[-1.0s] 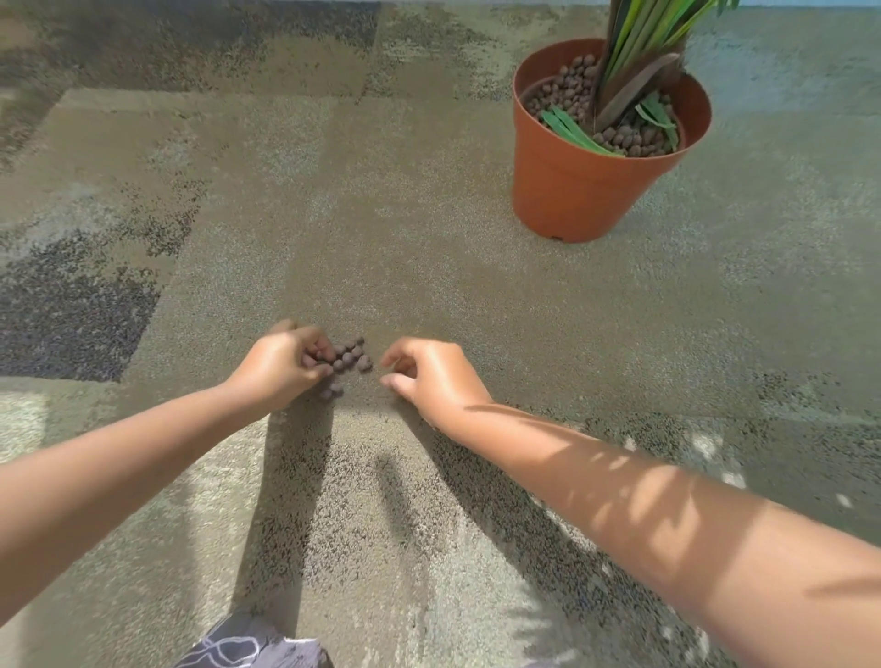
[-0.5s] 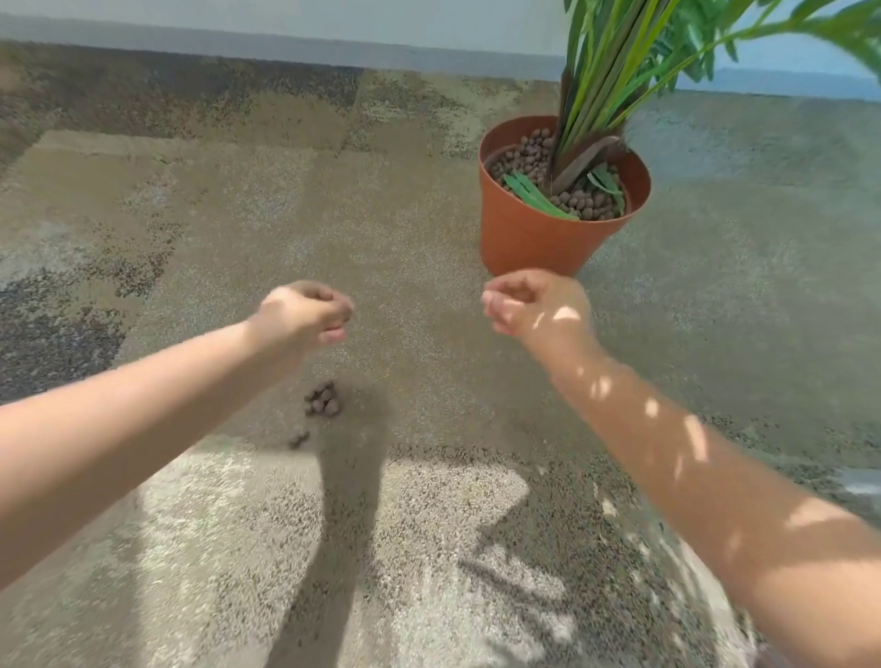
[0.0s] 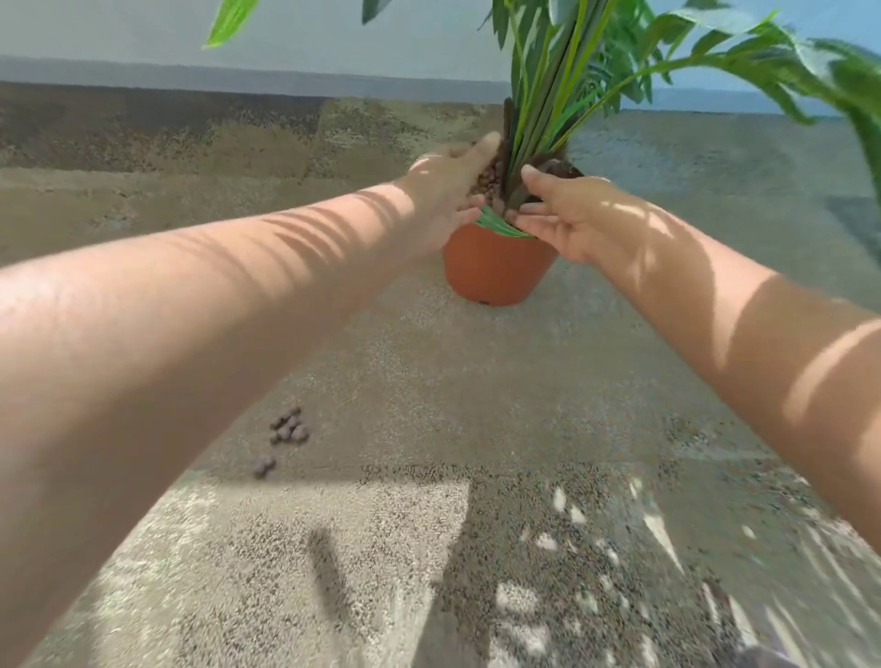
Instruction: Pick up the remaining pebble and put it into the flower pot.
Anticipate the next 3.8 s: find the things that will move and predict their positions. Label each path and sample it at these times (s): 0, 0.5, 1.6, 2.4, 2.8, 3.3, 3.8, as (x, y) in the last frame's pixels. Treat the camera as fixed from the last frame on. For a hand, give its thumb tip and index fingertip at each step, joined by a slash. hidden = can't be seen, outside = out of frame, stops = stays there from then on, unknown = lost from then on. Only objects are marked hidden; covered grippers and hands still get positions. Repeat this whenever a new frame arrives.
bunch of brown clay pebbles: (264, 467) (264, 467) (250, 457) (269, 417) (246, 389) hidden hidden
bunch of brown clay pebbles: (293, 427) (293, 427) (295, 431) (308, 431) (334, 415) hidden hidden
left hand: (497, 140)/(479, 162) (314, 354)/(303, 327) (288, 466)/(266, 458) (301, 410)/(290, 410) (282, 377)/(270, 383) (445, 193)/(435, 200) (363, 269)/(360, 269)
right hand: (515, 176)/(517, 193) (409, 312)/(409, 290) (292, 445)/(290, 407) (307, 442)/(310, 418) (334, 419)/(331, 410) (490, 193)/(486, 183) (473, 267)/(464, 235)

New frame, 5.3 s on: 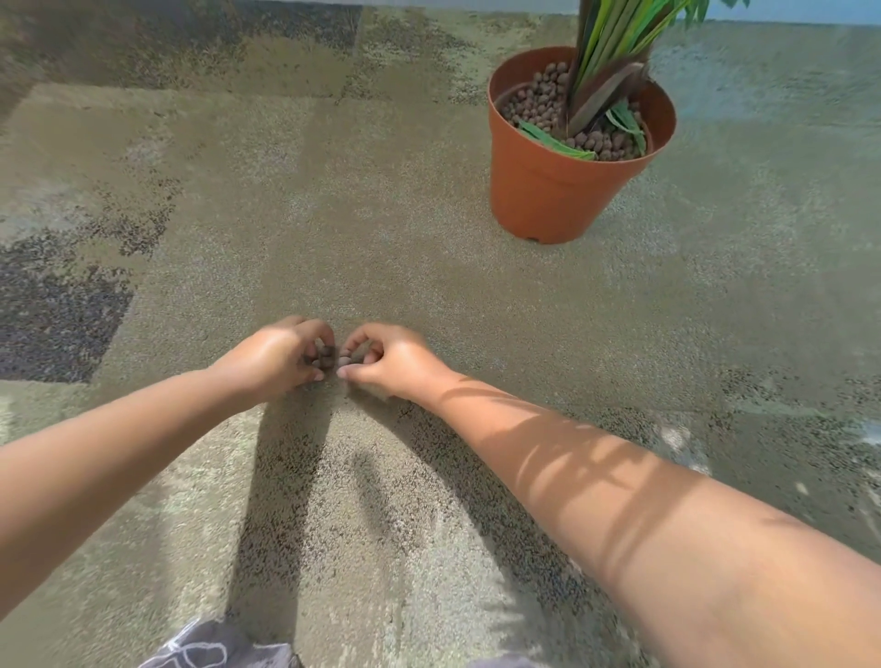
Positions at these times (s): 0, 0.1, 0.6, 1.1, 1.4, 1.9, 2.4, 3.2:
brown clay pebble: hidden hidden (336, 371) (336, 371) (336, 371) (336, 371) (404, 327) (528, 247)
bunch of brown clay pebbles: (321, 357) (319, 357) (308, 350) (393, 263) hidden hidden hidden hidden
bunch of brown clay pebbles: (354, 359) (364, 361) (379, 371) (482, 265) hidden hidden hidden hidden
left hand: (320, 372)/(327, 342) (315, 370)/(323, 346) (318, 363)/(318, 349) (422, 269)/(413, 257) (542, 130)/(527, 123) (443, 173)/(435, 158) (349, 377)/(334, 360) (528, 249)/(524, 236)
right hand: (337, 373)/(342, 356) (351, 377)/(357, 360) (366, 381)/(372, 367) (462, 265)/(471, 251) (547, 135)/(566, 134) (556, 183)/(580, 137) (396, 383)/(395, 354) (523, 248)/(514, 229)

